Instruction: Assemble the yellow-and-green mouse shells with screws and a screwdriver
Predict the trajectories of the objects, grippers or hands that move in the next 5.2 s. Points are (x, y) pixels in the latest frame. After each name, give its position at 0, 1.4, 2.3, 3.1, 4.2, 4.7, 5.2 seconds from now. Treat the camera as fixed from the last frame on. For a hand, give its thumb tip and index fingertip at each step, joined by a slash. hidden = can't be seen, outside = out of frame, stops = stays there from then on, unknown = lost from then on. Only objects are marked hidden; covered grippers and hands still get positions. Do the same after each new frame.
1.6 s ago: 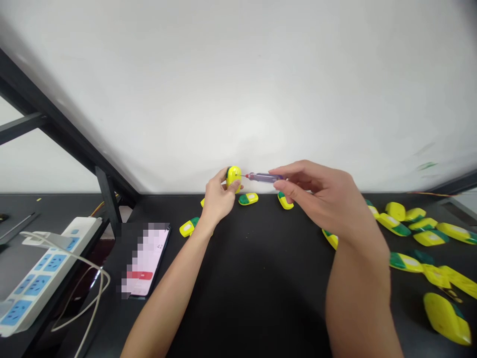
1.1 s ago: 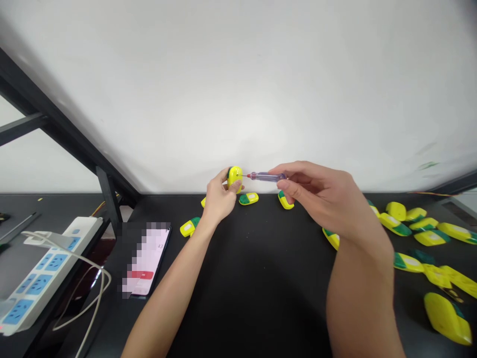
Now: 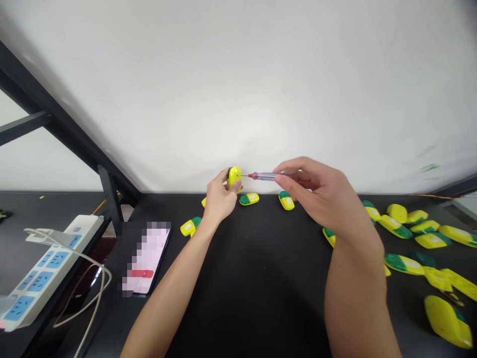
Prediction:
right hand: (273, 179)/(272, 177) (271, 179)/(268, 178) (271, 182)/(263, 180) (269, 179)/(265, 178) (267, 179)/(260, 175) (270, 176)/(266, 172) (275, 176)/(263, 172)

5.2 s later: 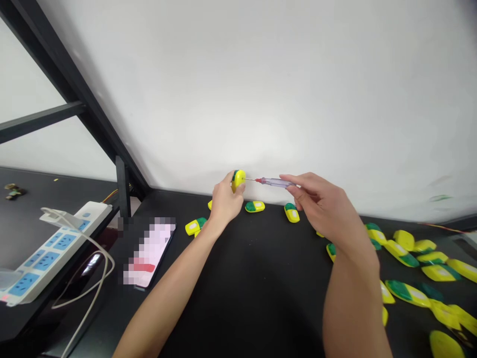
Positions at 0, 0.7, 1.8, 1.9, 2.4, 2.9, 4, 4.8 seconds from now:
yellow-and-green mouse shell: (238, 180) (235, 176) (229, 173) (229, 173) (228, 172) (227, 169) stops
screwdriver with clear purple handle: (270, 181) (267, 180) (260, 177) (260, 178) (260, 178) (258, 175) stops
left hand: (242, 185)/(244, 176) (236, 182)/(238, 172) (230, 179)/(231, 170) (230, 179)/(231, 170) (229, 179)/(229, 167) (227, 177)/(227, 163) stops
right hand: (289, 186)/(276, 181) (281, 180)/(284, 187) (276, 184)/(274, 185) (275, 183)/(274, 185) (271, 180)/(273, 186) (277, 173)/(273, 185) (273, 177)/(272, 179) (272, 176)/(271, 184)

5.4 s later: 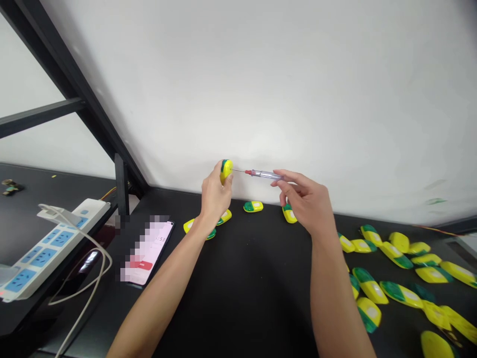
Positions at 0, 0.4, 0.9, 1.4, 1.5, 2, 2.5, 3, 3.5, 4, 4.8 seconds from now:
right hand: (275, 181)/(271, 174) (280, 181)/(280, 176) (282, 181)/(280, 179) (278, 181)/(278, 180) (278, 183)/(275, 180) (281, 186)/(272, 181) (278, 177)/(276, 176) (279, 185)/(275, 178) (280, 183)/(274, 180) (276, 179)/(275, 176) (275, 180)/(273, 180)

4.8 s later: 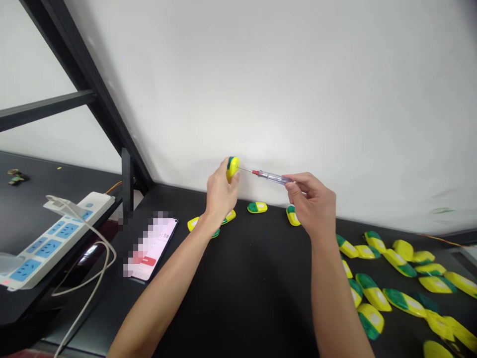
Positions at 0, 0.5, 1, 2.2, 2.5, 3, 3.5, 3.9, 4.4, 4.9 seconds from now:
yellow-and-green mouse shell: (233, 167) (234, 168) (234, 169) (257, 193) (261, 193) (265, 193) (266, 194) (267, 188) (263, 185) (267, 183)
screwdriver with clear purple handle: (265, 175) (268, 174) (269, 174) (264, 232) (273, 243) stops
left hand: (236, 173)/(234, 161) (236, 175)/(235, 162) (237, 174)/(235, 161) (261, 200)/(267, 189) (262, 200)/(269, 190) (266, 203)/(270, 180) (269, 195)/(268, 193) (267, 191)/(267, 191) (254, 189)/(260, 188) (269, 186)/(267, 182)
right hand: (284, 181)/(280, 181) (286, 176)/(283, 178) (287, 175)/(283, 178) (262, 218)/(271, 224) (267, 195)/(263, 202) (266, 201)/(264, 187) (268, 198)/(268, 184) (267, 194)/(269, 182) (267, 189)/(265, 178) (269, 186)/(271, 173)

